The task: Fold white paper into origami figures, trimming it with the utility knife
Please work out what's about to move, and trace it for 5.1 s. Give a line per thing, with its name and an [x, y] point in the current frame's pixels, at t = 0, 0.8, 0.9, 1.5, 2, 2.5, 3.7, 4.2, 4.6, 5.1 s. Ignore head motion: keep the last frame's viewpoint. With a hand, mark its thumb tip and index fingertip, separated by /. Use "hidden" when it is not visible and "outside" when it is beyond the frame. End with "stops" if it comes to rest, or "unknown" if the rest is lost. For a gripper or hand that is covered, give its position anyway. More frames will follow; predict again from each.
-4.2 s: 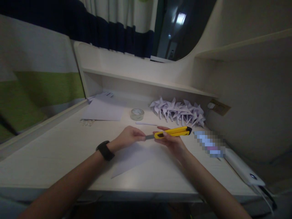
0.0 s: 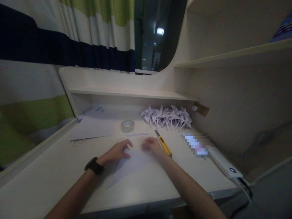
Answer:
creased white paper square: [131, 162] [131, 146] [131, 146] [132, 148] [136, 151] [134, 150] [130, 149] [128, 140] [134, 143] [133, 143]
left hand: [130, 156]/[131, 148] [131, 142]/[127, 147] [132, 142]/[127, 147] [132, 140]/[130, 147] [133, 142]/[137, 144] [136, 142]/[138, 144] [133, 142]/[133, 143] [122, 131]/[121, 131] [127, 134]/[126, 132] [133, 141]/[134, 139]
right hand: [143, 142]/[144, 143] [145, 140]/[143, 140] [143, 141]/[142, 141] [144, 141]/[144, 142] [144, 141]/[145, 142] [145, 141]/[145, 143] [142, 146]/[140, 147] [141, 146]/[143, 146] [138, 146]/[140, 145] [140, 145]/[140, 145]

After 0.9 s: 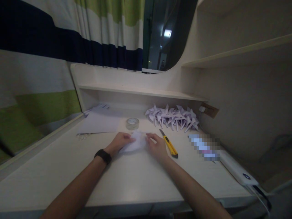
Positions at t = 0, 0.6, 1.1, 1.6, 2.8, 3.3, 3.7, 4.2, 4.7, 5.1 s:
creased white paper square: [136, 143] [137, 145] [141, 148] [139, 146] [135, 145] [133, 136] [139, 139] [138, 140] stops
left hand: [137, 139]/[132, 144] [137, 137]/[135, 144] [138, 139]/[142, 142] [141, 138]/[143, 141] [138, 139]/[138, 141] [127, 128]/[126, 128] [132, 130]/[131, 129] [138, 138]/[139, 137] [140, 139]/[140, 139] [140, 139]/[140, 139]
right hand: [148, 138]/[147, 138] [149, 138]/[149, 140] [149, 139]/[150, 140] [150, 139]/[150, 141] [147, 144]/[145, 144] [146, 143]/[148, 144] [143, 143]/[145, 143] [145, 142]/[145, 142] stops

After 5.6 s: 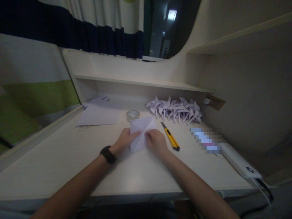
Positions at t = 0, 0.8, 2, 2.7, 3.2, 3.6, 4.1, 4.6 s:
creased white paper square: [142, 133] [143, 133] [143, 134] [144, 134] [144, 134] [145, 134] [141, 135] [139, 143]
left hand: [141, 132]/[141, 133] [141, 133]/[141, 135] [142, 133]/[141, 135] [143, 135]/[141, 138] [143, 135]/[141, 139] [143, 135]/[142, 139] [139, 133]/[138, 135] [141, 136]/[141, 137]

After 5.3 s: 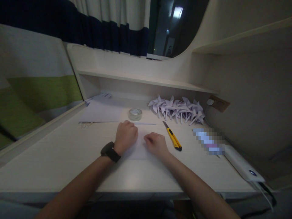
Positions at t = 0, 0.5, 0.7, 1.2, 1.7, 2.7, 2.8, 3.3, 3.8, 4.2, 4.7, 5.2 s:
creased white paper square: [140, 142] [140, 142] [140, 142] [140, 139] [142, 133] [144, 135] [144, 135] [145, 135] [145, 135] [144, 134] [142, 127] [140, 127]
left hand: [137, 131]/[135, 134] [128, 127]/[124, 129] unknown
right hand: [146, 138]/[144, 140] [147, 142]/[145, 144] [146, 141]/[145, 142] [147, 138]/[145, 138] [148, 136]/[146, 136] [148, 137]/[146, 139] [149, 139]/[147, 140] [149, 139]/[148, 140] [149, 138]/[148, 140] [148, 136]/[146, 137] [170, 127]/[170, 129] [172, 134]/[172, 133]

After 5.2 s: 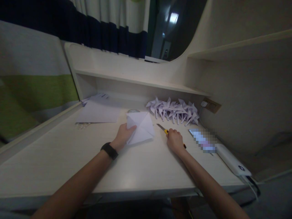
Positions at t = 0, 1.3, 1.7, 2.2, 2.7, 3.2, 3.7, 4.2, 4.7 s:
yellow utility knife: [172, 136] [160, 138] [160, 138] [157, 138] [155, 144] [162, 137] [164, 146] [173, 144] [174, 144]
creased white paper square: [140, 127] [139, 128] [139, 128] [139, 126] [142, 122] [140, 127] [140, 124] [141, 125] [142, 127]
right hand: [169, 135]/[170, 133] [158, 140]/[155, 141] [158, 140]/[156, 142] [158, 142]/[154, 141] [152, 140]/[155, 141] [160, 141]/[158, 143] [161, 143]/[164, 143] [170, 139]/[172, 140] [166, 132]/[165, 136]

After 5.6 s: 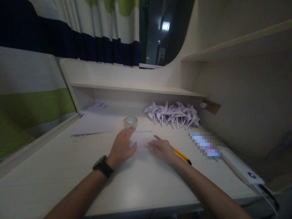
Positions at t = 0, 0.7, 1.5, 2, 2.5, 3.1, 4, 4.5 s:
left hand: [136, 143]/[137, 131] [143, 146]/[142, 152] [143, 148]/[142, 153] [140, 150]/[141, 153] [144, 148]/[144, 153] [143, 150]/[144, 155] [145, 152]/[145, 156] [145, 151]/[146, 154]
right hand: [152, 146]/[147, 146] [149, 148]/[148, 148] [150, 152]/[150, 153] [149, 153]/[150, 154] [149, 153]/[149, 153] [146, 155]/[143, 149] [150, 152]/[147, 154] [147, 152]/[145, 147]

